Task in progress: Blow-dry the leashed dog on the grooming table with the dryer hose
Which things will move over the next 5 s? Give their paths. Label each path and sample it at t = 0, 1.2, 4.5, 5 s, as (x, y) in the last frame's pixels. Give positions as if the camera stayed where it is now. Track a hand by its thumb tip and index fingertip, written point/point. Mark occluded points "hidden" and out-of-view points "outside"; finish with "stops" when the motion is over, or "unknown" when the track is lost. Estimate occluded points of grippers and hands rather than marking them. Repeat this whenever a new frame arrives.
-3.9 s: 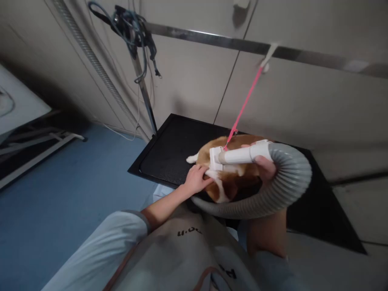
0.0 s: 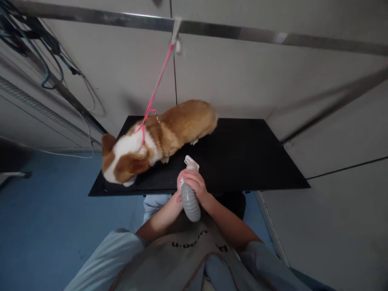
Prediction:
grey dryer hose with white nozzle: (188, 189) (266, 183) (204, 144) (203, 165)
brown and white corgi: (167, 136) (214, 115) hidden hidden
right hand: (182, 187)/(182, 179) (255, 179)/(273, 170) (194, 148)/(197, 136) (195, 174)/(193, 157)

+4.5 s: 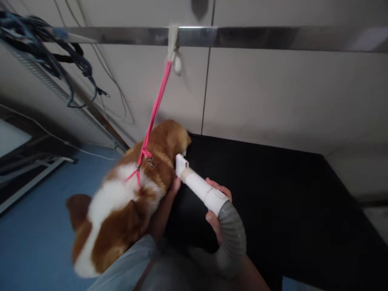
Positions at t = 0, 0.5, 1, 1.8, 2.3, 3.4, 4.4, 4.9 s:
grey dryer hose with white nozzle: (224, 209) (217, 254) (248, 279) outside outside outside outside outside
brown and white corgi: hidden hidden (189, 155) (219, 159) (220, 167) hidden (224, 162) (223, 163)
right hand: (208, 211)/(217, 188) (199, 276)/(204, 227) unknown

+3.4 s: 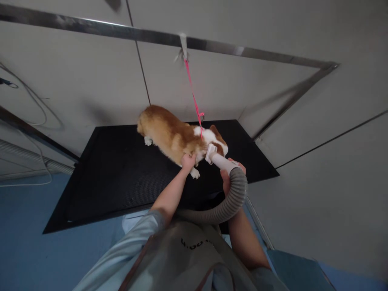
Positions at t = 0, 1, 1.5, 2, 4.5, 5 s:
grey dryer hose with white nozzle: (235, 171) (237, 173) (234, 175) (238, 176) (214, 185) (213, 235)
right hand: (220, 170)/(232, 163) (223, 171)/(232, 162) (221, 173)/(230, 165) (228, 174)/(232, 166) (199, 187)/(210, 170) (195, 229)/(214, 218)

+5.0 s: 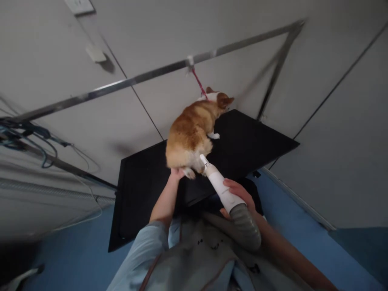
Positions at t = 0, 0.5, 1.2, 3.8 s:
grey dryer hose with white nozzle: (237, 208) (236, 192) (238, 187) (242, 205)
brown and white corgi: hidden (206, 122) (214, 126) (214, 131)
right hand: (222, 210)/(231, 191) (222, 191)/(232, 174) (223, 191)/(232, 174) (228, 209)/(236, 190)

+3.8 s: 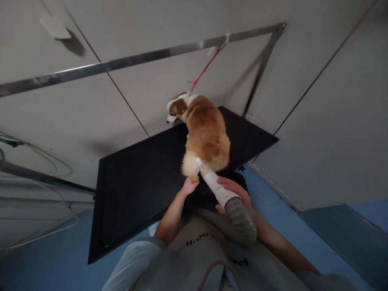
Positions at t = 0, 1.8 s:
grey dryer hose with white nozzle: (232, 202) (222, 160)
brown and white corgi: (203, 128) (140, 162)
left hand: (202, 183)/(200, 181) (177, 170)/(171, 174)
right hand: (219, 206)/(227, 187) (213, 161)/(215, 156)

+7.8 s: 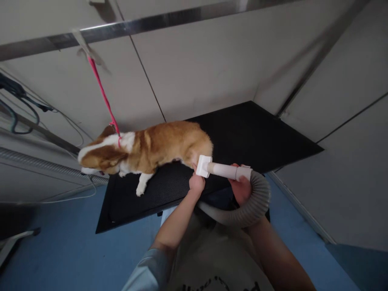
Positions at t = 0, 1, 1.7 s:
left hand: (201, 175)/(193, 164) (200, 172)/(199, 165) (197, 164)/(199, 166)

